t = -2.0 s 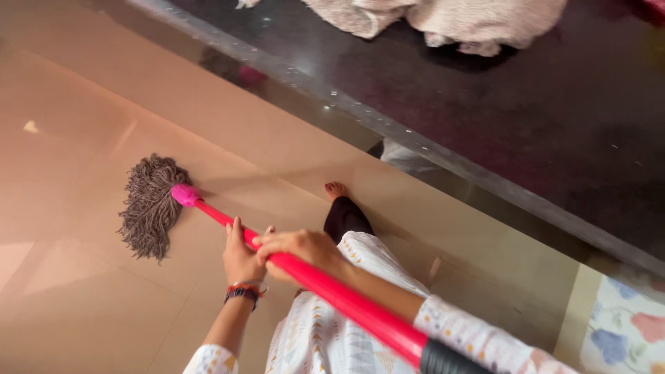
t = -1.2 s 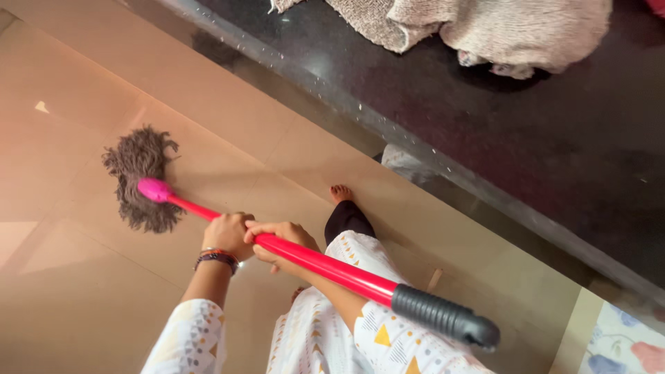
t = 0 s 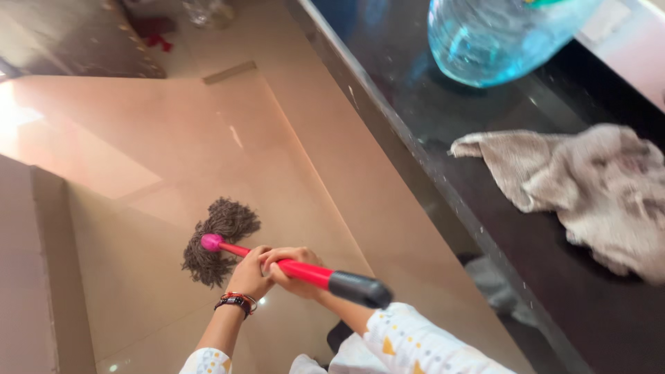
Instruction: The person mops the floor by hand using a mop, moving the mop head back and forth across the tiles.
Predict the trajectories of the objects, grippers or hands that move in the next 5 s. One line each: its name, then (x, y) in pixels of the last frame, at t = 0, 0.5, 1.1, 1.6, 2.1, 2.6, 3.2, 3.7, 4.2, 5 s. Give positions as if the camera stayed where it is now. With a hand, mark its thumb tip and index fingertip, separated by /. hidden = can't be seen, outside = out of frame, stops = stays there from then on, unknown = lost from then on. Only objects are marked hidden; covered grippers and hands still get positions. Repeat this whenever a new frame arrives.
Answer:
red-handled string mop: (238, 250) (236, 245) (309, 210) (345, 211) (339, 226) (301, 216) (265, 210) (289, 205) (228, 220) (255, 195)
left hand: (275, 273)/(270, 250) (260, 265)/(256, 263) (327, 216)/(319, 209) (376, 236)/(371, 234) (365, 249)/(360, 254) (331, 228)/(324, 227) (298, 232)/(290, 227) (320, 219)/(312, 219) (254, 237)/(246, 229) (279, 211)/(271, 203)
right hand: (272, 269)/(268, 268) (271, 288)/(261, 282) (332, 210)/(329, 213) (406, 222)/(401, 224) (396, 255)/(389, 252) (349, 221)/(344, 219) (324, 218)/(313, 218) (340, 201)/(333, 200) (276, 227)/(265, 227) (290, 201)/(286, 199)

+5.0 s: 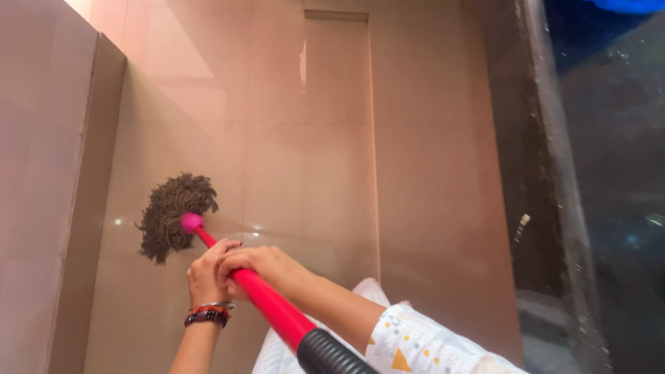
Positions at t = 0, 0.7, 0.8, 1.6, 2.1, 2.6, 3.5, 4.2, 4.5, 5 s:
red-handled string mop: (209, 241) (141, 236) (155, 241) (160, 244) (109, 238) (127, 258) (73, 260) (122, 256) (124, 230) (122, 213)
left hand: (239, 260)/(237, 243) (179, 257)/(173, 236) (198, 257)/(190, 243) (207, 251)/(204, 237) (151, 258)/(151, 252) (181, 271)/(177, 266) (122, 266)/(127, 254) (181, 269)/(178, 253) (173, 249)/(174, 234) (179, 243)/(175, 229)
right hand: (231, 286)/(229, 280) (178, 288)/(160, 277) (204, 294)/(185, 286) (183, 284)/(185, 278) (139, 283)/(128, 277) (172, 295)/(163, 285) (86, 293)/(90, 281) (171, 287)/(156, 282) (159, 264)/(151, 260) (164, 250)/(150, 238)

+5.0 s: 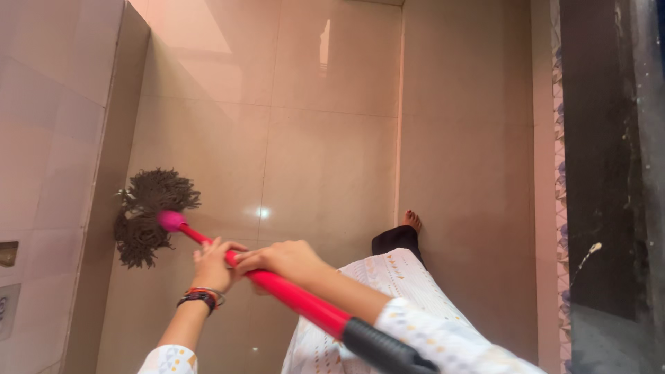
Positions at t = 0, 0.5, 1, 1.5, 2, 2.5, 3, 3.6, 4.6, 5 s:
red-handled string mop: (201, 239) (199, 239) (160, 211) (154, 226) (94, 230) (167, 249) (172, 225) (148, 250) (210, 247) (211, 247)
left hand: (244, 266)/(240, 251) (240, 263)/(241, 246) (202, 234)/(202, 214) (194, 245)/(192, 229) (138, 248)/(138, 232) (222, 254)/(211, 237) (224, 241)/(209, 214) (203, 268)/(201, 264) (254, 270)/(247, 255) (250, 265)/(242, 245)
right hand: (257, 291)/(242, 278) (248, 286)/(237, 278) (197, 255)/(186, 243) (195, 272)/(179, 263) (114, 284)/(106, 273) (213, 301)/(192, 291) (198, 264)/(195, 256) (190, 316)/(176, 299) (267, 302)/(250, 292) (250, 296)/(248, 280)

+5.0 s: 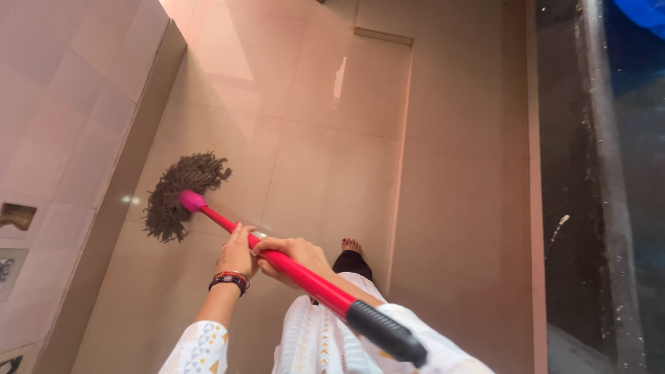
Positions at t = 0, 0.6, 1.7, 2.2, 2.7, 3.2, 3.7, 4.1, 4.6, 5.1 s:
red-handled string mop: (226, 224) (247, 254) (262, 247) (204, 186) (189, 133) (172, 108) (187, 94) (154, 91) (119, 76) (107, 81)
left hand: (256, 251)/(251, 232) (268, 271)/(257, 256) (280, 278)/(286, 260) (224, 218)/(222, 198) (218, 169)/(212, 163) (197, 148)/(197, 131) (217, 138)/(214, 129) (181, 123)/(187, 113) (149, 120)/(148, 113) (138, 124)/(146, 116)
right hand: (260, 265)/(259, 253) (277, 309)/(268, 300) (282, 311)/(280, 297) (215, 231)/(208, 221) (200, 175)/(194, 163) (194, 143)/(183, 132) (195, 123)/(191, 112) (163, 109)/(163, 104) (121, 109)/(121, 103) (98, 111)/(104, 101)

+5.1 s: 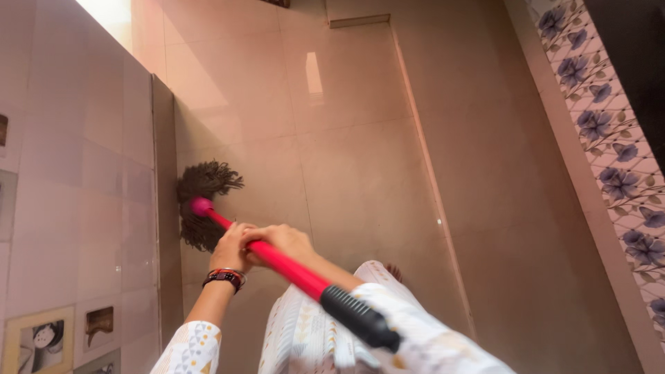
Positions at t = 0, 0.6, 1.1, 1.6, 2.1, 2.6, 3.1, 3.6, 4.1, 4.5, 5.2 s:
red-handled string mop: (223, 222) (296, 280) (330, 310) (335, 302) (248, 227) (235, 235) (201, 222) (243, 290) (237, 277) (235, 256) (185, 178)
left hand: (254, 247)/(256, 236) (323, 312)/(318, 300) (338, 340)/(340, 310) (345, 317)/(349, 307) (267, 254)/(264, 244) (269, 274)/(262, 276) (231, 242)/(233, 236) (258, 329)/(257, 320) (237, 325)/(249, 298) (242, 303)/(250, 284) (195, 203)/(202, 196)
right hand: (247, 262)/(243, 248) (336, 337)/(328, 321) outside/(352, 348) (371, 359)/(362, 338) (268, 272)/(264, 255) (269, 292)/(264, 272) (220, 257)/(216, 242) (252, 364)/(248, 338) (231, 351)/(232, 326) (230, 321)/(223, 313) (168, 210)/(166, 194)

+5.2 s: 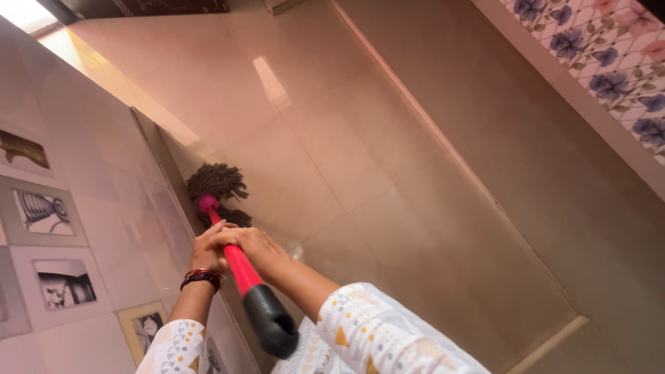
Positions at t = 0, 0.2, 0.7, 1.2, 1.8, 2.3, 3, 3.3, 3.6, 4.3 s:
red-handled string mop: (216, 219) (237, 228) (268, 215) (254, 210) (253, 213) (245, 228) (247, 220) (248, 232) (241, 223) (282, 245)
left hand: (232, 238)/(236, 227) (257, 251)/(257, 229) (292, 247)/(298, 225) (283, 241)/(281, 219) (286, 245)/(285, 241) (266, 254)/(274, 240) (282, 245)/(286, 234) (281, 262)/(271, 266) (270, 259)/(272, 250) (304, 299)/(307, 276)
right hand: (224, 261)/(213, 246) (257, 281)/(252, 273) (284, 262)/(281, 255) (284, 256)/(277, 246) (299, 261)/(293, 257) (265, 270)/(261, 250) (281, 271)/(275, 265) (274, 297)/(267, 291) (272, 272)/(268, 267) (317, 308)/(308, 294)

